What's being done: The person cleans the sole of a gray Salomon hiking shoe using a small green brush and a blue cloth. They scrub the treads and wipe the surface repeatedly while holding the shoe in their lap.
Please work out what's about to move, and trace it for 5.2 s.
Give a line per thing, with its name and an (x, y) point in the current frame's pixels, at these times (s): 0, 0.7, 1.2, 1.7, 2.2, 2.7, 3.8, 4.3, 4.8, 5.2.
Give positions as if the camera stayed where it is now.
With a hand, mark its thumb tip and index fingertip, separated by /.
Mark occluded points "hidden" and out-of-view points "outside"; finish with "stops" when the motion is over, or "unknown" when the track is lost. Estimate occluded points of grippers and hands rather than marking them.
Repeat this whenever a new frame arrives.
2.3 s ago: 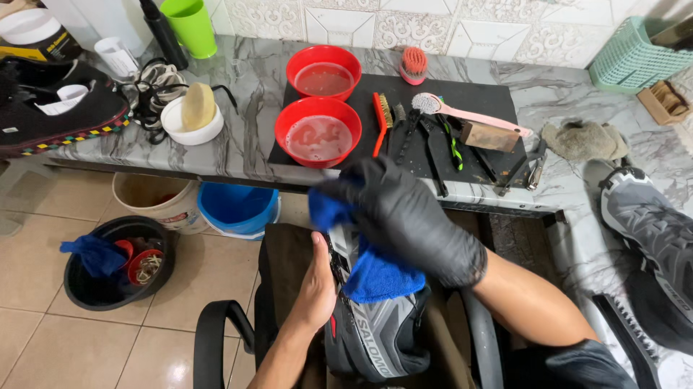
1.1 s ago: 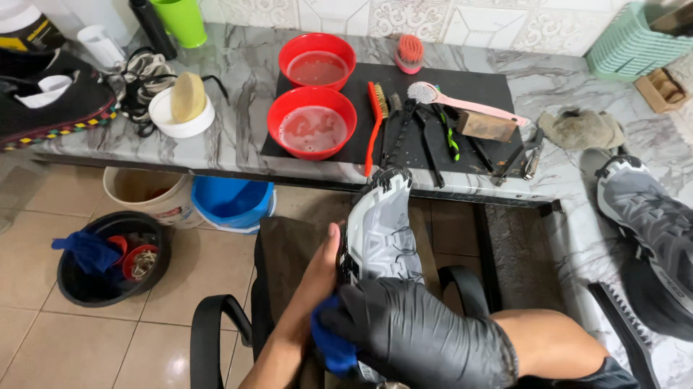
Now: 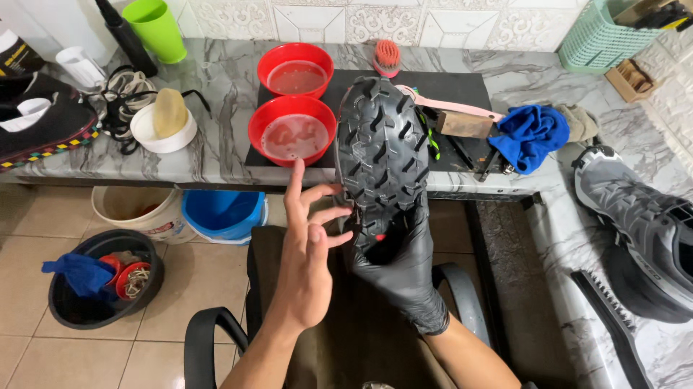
gray Salomon hiking shoe: (381, 162) (308, 183) (272, 198) (185, 244) (212, 251) (226, 241) (215, 243) (228, 234) (243, 228) (239, 233)
green and black toothbrush: (432, 138) (432, 138) (432, 138) (432, 138) hidden hidden (297, 97) (363, 192) (365, 206) (369, 208)
pink long-handled brush: (449, 106) (449, 106) (449, 106) (449, 106) (449, 106) (435, 103) (367, 74) stops
left hand: (313, 236)/(300, 169) (289, 230)/(284, 192) (247, 231)/(267, 192) (175, 285)/(214, 230) (195, 288)/(241, 257) (202, 279)/(233, 244) (206, 280)/(222, 246) (245, 282)/(215, 246) (268, 283)/(213, 252) (268, 291)/(206, 263)
right hand: (360, 241)/(409, 186) (353, 275)/(367, 180) (381, 262)/(360, 183) (422, 153)/(420, 133) (399, 111)/(398, 106) (439, 125)/(451, 126) (321, 106)/(309, 102) (355, 217)/(374, 207) (341, 244)/(366, 228) (345, 246)/(372, 233)

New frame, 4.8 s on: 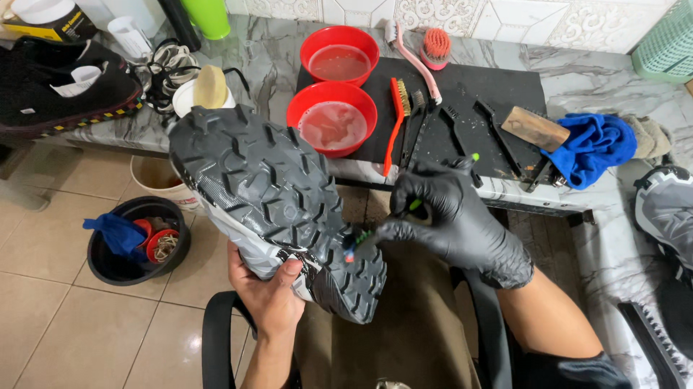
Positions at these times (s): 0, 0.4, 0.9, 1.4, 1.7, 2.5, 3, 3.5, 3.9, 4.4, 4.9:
gray Salomon hiking shoe: (277, 211) (273, 215) (272, 213) (270, 214) (276, 210) (294, 196) (239, 204) (234, 213) (224, 213) (222, 211) (252, 209)
blue cloth: (591, 147) (591, 147) (591, 147) (591, 147) (591, 147) (591, 147) (591, 147) (591, 147) (591, 147) (591, 147) (578, 135)
green and black toothbrush: (414, 205) (417, 207) (405, 216) (414, 218) (417, 213) (446, 213) (469, 237) (452, 239) (484, 223) (530, 155) (476, 134)
left hand: (298, 268)/(246, 231) (297, 276)/(238, 241) (292, 272)/(234, 243) (290, 279)/(233, 242) (293, 271)/(237, 234) (306, 265)/(260, 218) (281, 276)/(233, 245) (271, 262)/(250, 243) (269, 304)/(205, 253) (261, 291)/(237, 234) (247, 251)/(255, 241)
right hand: (378, 239)/(405, 225) (381, 242)/(410, 232) (363, 254)/(393, 240) (376, 256)/(400, 240) (370, 245)/(400, 233) (391, 253)/(418, 245) (421, 258)/(436, 251) (397, 272)/(417, 263) (419, 241)/(455, 241) (512, 164)/(511, 148) (581, 136)/(591, 130)

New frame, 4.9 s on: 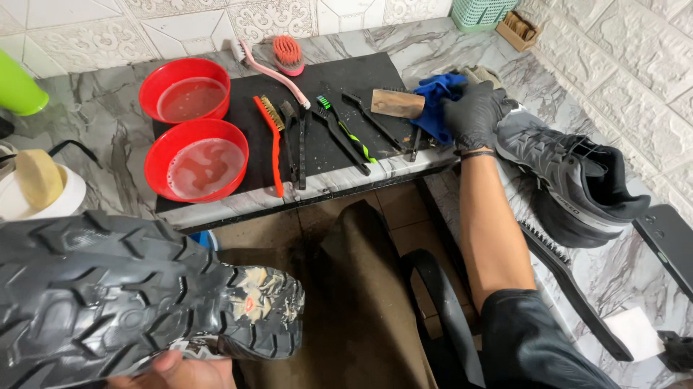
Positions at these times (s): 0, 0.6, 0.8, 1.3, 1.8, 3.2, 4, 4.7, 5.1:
gray Salomon hiking shoe: (135, 303) (164, 266) (165, 260) (183, 259) (181, 272) (193, 282) (200, 271) (233, 261) (239, 260)
blue cloth: (437, 104) (304, 340) (260, 346) (250, 360) (269, 333) (311, 331) (296, 354) (362, 274) (356, 259)
left hand: (144, 354)/(154, 334) (224, 345)/(156, 305) (199, 330)/(137, 315) (208, 337)/(169, 332) (188, 363)/(153, 302) (195, 361)/(162, 297) (192, 347)/(168, 280) (201, 316)/(240, 267) (209, 320)/(251, 278)
right hand: (443, 102)/(448, 94) (363, 317)/(351, 311) (316, 327)/(302, 299) (301, 304)/(287, 304) (320, 316)/(311, 294) (375, 249)/(367, 232) (365, 299)/(349, 286) (415, 223)/(406, 199) (408, 226)/(405, 210)

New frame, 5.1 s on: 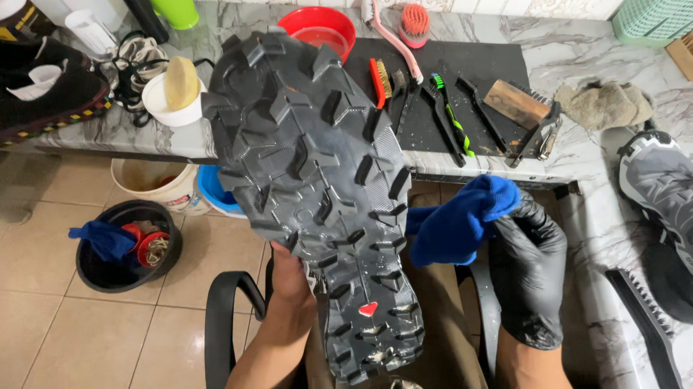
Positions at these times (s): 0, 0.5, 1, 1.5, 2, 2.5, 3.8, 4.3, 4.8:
gray Salomon hiking shoe: (316, 205) (329, 209) (321, 184) (306, 186) (273, 187) (282, 200) (273, 213) (278, 213) (272, 220)
blue cloth: (463, 221) (469, 230) (386, 284) (389, 269) (409, 228) (392, 247) (582, 65) (567, 101) (567, 101)
green and black toothbrush: (453, 115) (453, 115) (453, 115) (453, 115) (453, 115) (453, 115) (453, 115) (445, 98) (415, 39)
left hand: (279, 248)/(321, 226) (287, 258)/(331, 233) (299, 251)/(283, 233) (317, 257)/(280, 218) (265, 256)/(239, 203) (268, 276)/(242, 207) (228, 243)/(256, 213) (262, 265)/(234, 210) (251, 256)/(234, 227)
right hand: (494, 223)/(495, 206) (495, 235)/(519, 200) (403, 291)/(390, 271) (373, 228)/(378, 232) (436, 254)/(422, 218) (415, 271)/(394, 248) (626, 16)/outside (439, 123)/(440, 108) (423, 63)/(411, 56)

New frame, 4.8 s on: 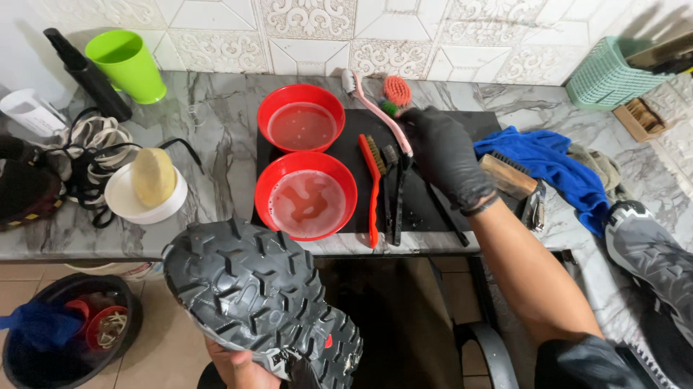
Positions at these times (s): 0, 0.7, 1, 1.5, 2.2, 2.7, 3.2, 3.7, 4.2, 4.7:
gray Salomon hiking shoe: (262, 305) (252, 310) (263, 337) (302, 355) (313, 365) (303, 335) (322, 325) (313, 327) (323, 322) (327, 326)
green and black toothbrush: (417, 130) (348, 151) (405, 201) (472, 333) (488, 340) (505, 302) (468, 333) (496, 321) (441, 354) (451, 350)
left hand: (245, 361)/(216, 315) (227, 373)/(202, 320) outside/(217, 329) outside outside/(262, 359) outside/(252, 329) outside/(271, 315) outside/(271, 332) outside/(276, 336) outside/(277, 332)
right hand: (411, 133)/(398, 124) (337, 164)/(332, 170) (389, 218)/(363, 214) (466, 365)/(448, 358) (494, 373)/(462, 367) (479, 330)/(465, 330) outside (473, 349)/(454, 345) outside outside/(445, 386)

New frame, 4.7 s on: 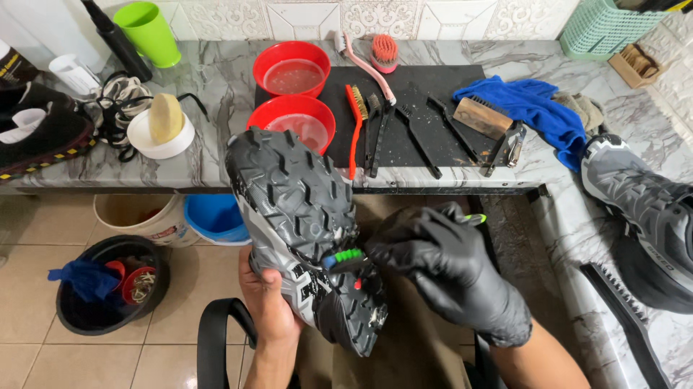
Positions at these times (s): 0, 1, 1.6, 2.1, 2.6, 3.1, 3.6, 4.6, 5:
gray Salomon hiking shoe: (305, 236) (271, 226) (251, 229) (218, 219) (196, 213) (174, 215) (149, 227) (237, 220) (256, 225)
green and black toothbrush: (403, 241) (411, 250) (417, 266) (422, 270) (413, 271) (387, 286) (400, 276) (395, 239) (391, 237)
left hand: (268, 285)/(264, 243) (241, 289)/(231, 235) (253, 308)/(215, 268) (207, 289)/(187, 248) (190, 280)/(172, 234) (170, 288)/(154, 239) (134, 302)/(142, 225) (191, 242)/(225, 203) (212, 241)/(250, 203)
right hand: (410, 260)/(387, 256) (408, 272)/(395, 277) (409, 279)/(384, 274) (421, 283)/(407, 285) (412, 291)/(389, 291) (398, 300)/(375, 294) (394, 299)/(376, 291) (360, 288)/(351, 280) (359, 278)/(350, 275)

